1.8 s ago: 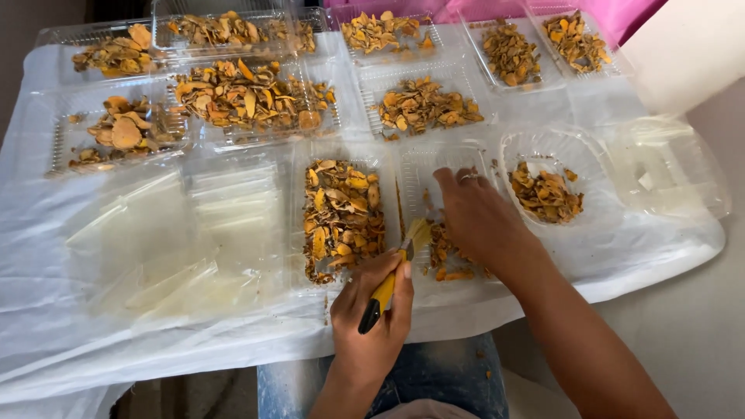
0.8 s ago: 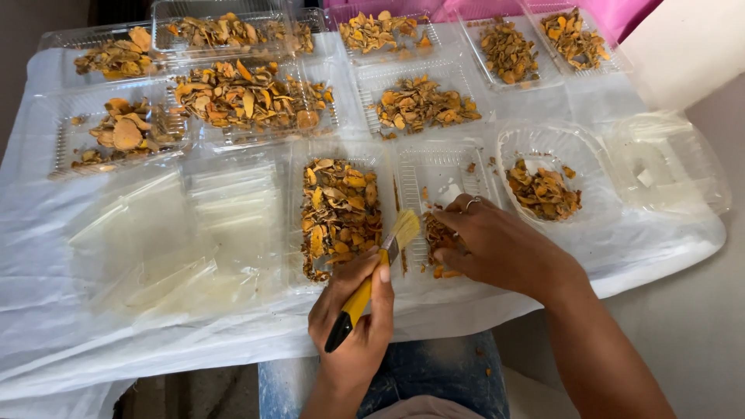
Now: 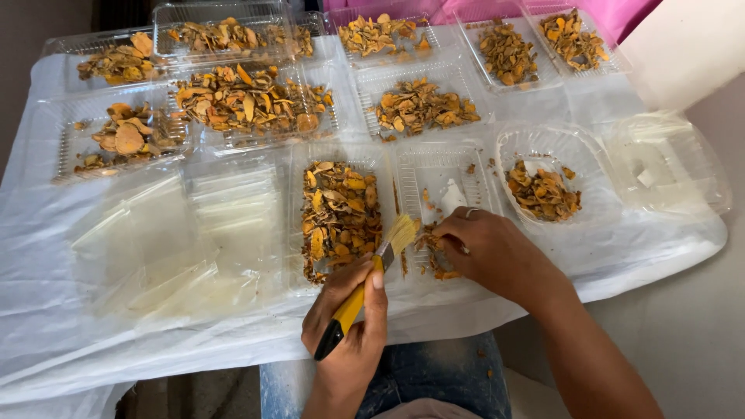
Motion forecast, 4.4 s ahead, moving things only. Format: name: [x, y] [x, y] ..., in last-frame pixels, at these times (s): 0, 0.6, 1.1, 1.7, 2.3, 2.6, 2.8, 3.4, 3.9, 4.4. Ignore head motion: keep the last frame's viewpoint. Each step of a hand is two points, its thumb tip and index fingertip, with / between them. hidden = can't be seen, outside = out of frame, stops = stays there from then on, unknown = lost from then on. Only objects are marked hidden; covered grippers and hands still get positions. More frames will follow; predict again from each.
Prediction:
yellow-handled paintbrush: [369, 283] [394, 285] [396, 262] [415, 281] [380, 278] [382, 275] [382, 272] [378, 274] [380, 273] [399, 276]
pinch of dried turmeric pieces: [433, 237] [458, 224] [457, 232] [460, 209] [561, 181] hidden hidden hidden hidden hidden
pinch of dried turmeric pieces: hidden hidden hidden hidden hidden hidden hidden [439, 245] [437, 244] [471, 227]
left hand: [377, 281]/[370, 267] [402, 279]/[400, 269] [407, 257]/[405, 249] [419, 279]/[415, 273] [392, 274]/[388, 264] [395, 273]/[389, 260] [393, 272]/[389, 260] [388, 272]/[382, 258] [391, 270]/[387, 260] [405, 280]/[402, 272]
right hand: [442, 242]/[443, 245] [473, 230]/[467, 217] [472, 236]/[466, 222] [476, 222]/[472, 207] [566, 192]/[561, 178] [531, 207]/[528, 199] [479, 245]/[468, 227] [463, 250]/[434, 231] [443, 252]/[444, 256] [477, 232]/[475, 220]

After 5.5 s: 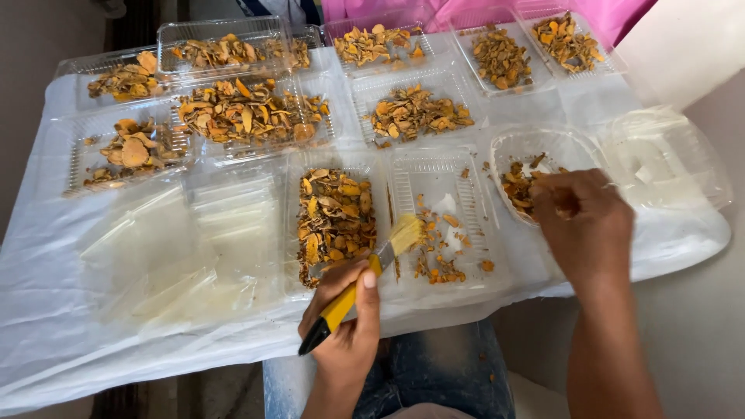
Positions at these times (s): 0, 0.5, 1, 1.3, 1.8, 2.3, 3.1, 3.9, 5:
yellow-handled paintbrush: [362, 282] [363, 274] [364, 274] [363, 273] [367, 274] [363, 275] [364, 273] [362, 274] [383, 285]
pinch of dried turmeric pieces: hidden hidden [434, 257] [434, 257] [434, 257] [434, 257] [434, 267] [425, 264] [450, 237]
left hand: [370, 281]/[363, 269] [371, 272]/[364, 257] [373, 273]/[364, 258] [372, 272]/[365, 257] [375, 273]/[369, 259] [373, 271]/[365, 258] [373, 270]/[364, 259] [372, 272]/[361, 261] [393, 284]/[384, 271]
right hand: [535, 194]/[530, 188] [443, 246]/[418, 223] [461, 216]/[443, 185] [486, 252]/[465, 236] [472, 251]/[469, 256] [446, 247]/[421, 223] [444, 281]/[414, 249] [429, 266]/[420, 266] [460, 236]/[452, 216]

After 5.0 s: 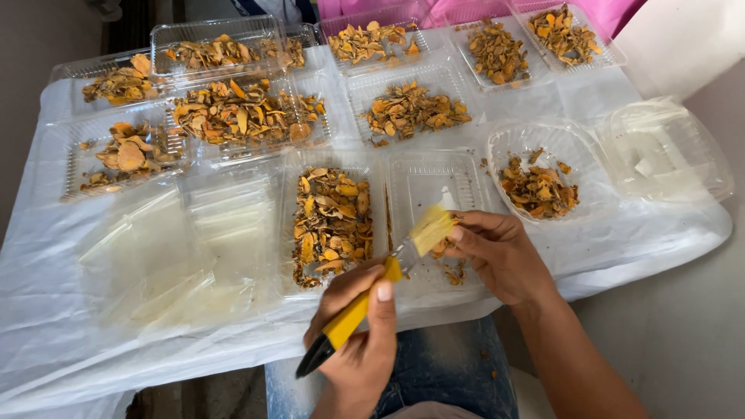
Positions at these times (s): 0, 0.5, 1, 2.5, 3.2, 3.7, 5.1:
yellow-handled paintbrush: [378, 287] [377, 277] [397, 289] [356, 281] [348, 280] [348, 281] [361, 285]
pinch of dried turmeric pieces: [447, 236] [449, 226] [458, 215] hidden hidden hidden hidden
pinch of dried turmeric pieces: hidden hidden hidden hidden [425, 244] [435, 249] [453, 231]
left hand: [389, 287]/[379, 273] [392, 270]/[392, 264] [409, 285]/[404, 277] [365, 278]/[357, 265] [356, 279]/[348, 267] [357, 280]/[350, 269] [371, 280]/[369, 273]
right hand: [457, 236]/[449, 215] [459, 230]/[454, 209] [467, 219]/[462, 203] [417, 245]/[421, 210] [427, 269]/[421, 234] [437, 252]/[428, 252] [467, 233]/[465, 219]

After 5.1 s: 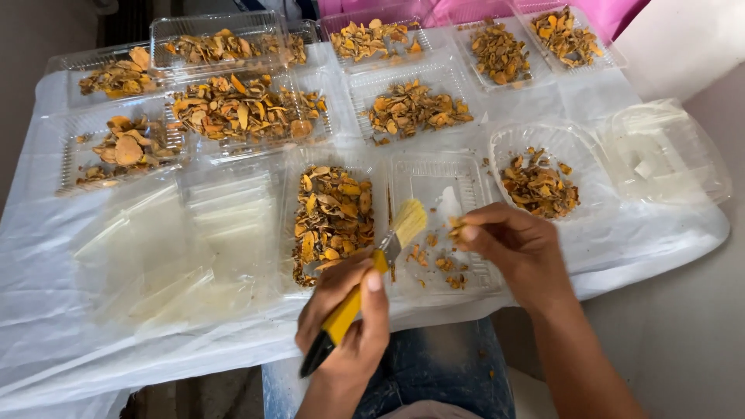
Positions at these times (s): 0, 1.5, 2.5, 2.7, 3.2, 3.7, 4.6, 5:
yellow-handled paintbrush: [365, 283] [367, 264] [366, 267] [368, 266] [361, 274] [397, 275] [375, 273] [374, 276]
pinch of dried turmeric pieces: hidden hidden [442, 246] [443, 239] [447, 219] [455, 214] hidden hidden
left hand: [376, 277]/[374, 270] [373, 267]/[366, 254] [375, 267]/[367, 254] [377, 267]/[368, 253] [371, 274]/[363, 260] [405, 280]/[404, 273] [381, 275]/[378, 265] [381, 275]/[379, 265]
right hand: [470, 232]/[468, 218] [442, 249]/[445, 258] [449, 261]/[428, 232] [441, 262]/[424, 247] [451, 227]/[445, 216] [464, 221]/[463, 207] [464, 239]/[452, 211] [440, 255]/[432, 258]

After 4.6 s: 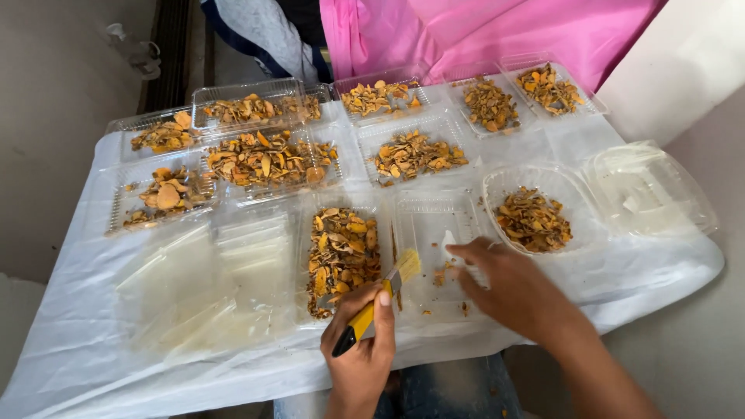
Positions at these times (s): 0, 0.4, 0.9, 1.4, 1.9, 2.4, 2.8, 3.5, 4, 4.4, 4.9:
yellow-handled paintbrush: [378, 300] [378, 303] [387, 317] [364, 312] [282, 321] [352, 277] [351, 276] [351, 276] [351, 276] [351, 276] [328, 329]
pinch of dried turmeric pieces: [441, 277] [443, 269] [445, 259] [537, 221] hidden hidden hidden hidden hidden hidden hidden
left hand: [383, 301]/[381, 292] [383, 301]/[382, 292] [388, 321]/[385, 308] [370, 312]/[365, 302] [305, 325]/[291, 300] [395, 336]/[347, 257] [400, 353]/[358, 262] [347, 352]/[340, 309] [449, 345]/[456, 302] [379, 371]/[395, 308] [318, 418]/[319, 397]
right hand: [461, 270]/[450, 245] [441, 286]/[435, 290] [446, 261]/[442, 253] [542, 225]/[533, 213] [476, 309]/[471, 281] [472, 314]/[449, 303] [460, 317]/[451, 287] [643, 189]/[686, 176] [655, 196]/[679, 181] [538, 318]/[528, 292] [469, 347]/[458, 334]

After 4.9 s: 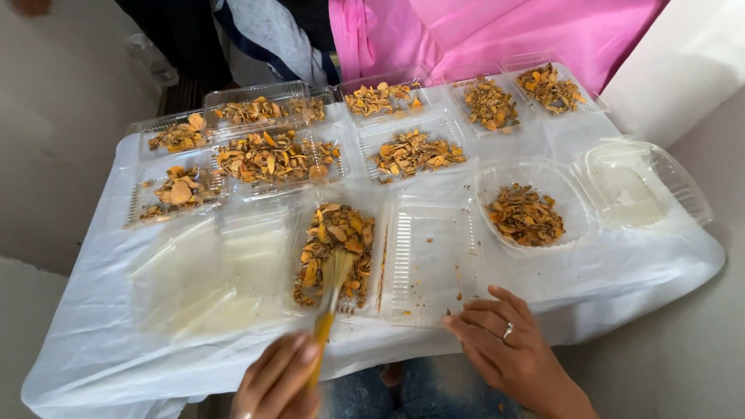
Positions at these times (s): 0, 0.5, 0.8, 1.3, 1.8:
yellow-handled paintbrush: [327, 314] [330, 330] [333, 340] [336, 356] [284, 380]
open rectangular clamshell box of turmeric slices: [383, 258] [382, 280] [385, 286] [415, 293] [384, 277]
left hand: [314, 395]/[316, 377] [363, 385]/[358, 349] [385, 373]/[375, 355] [365, 351]/[349, 313] [318, 308]/[267, 266]
right hand: [460, 335]/[449, 321] [433, 389]/[413, 373] [423, 406]/[399, 392] [513, 356]/[522, 330] [368, 394]/[374, 357]

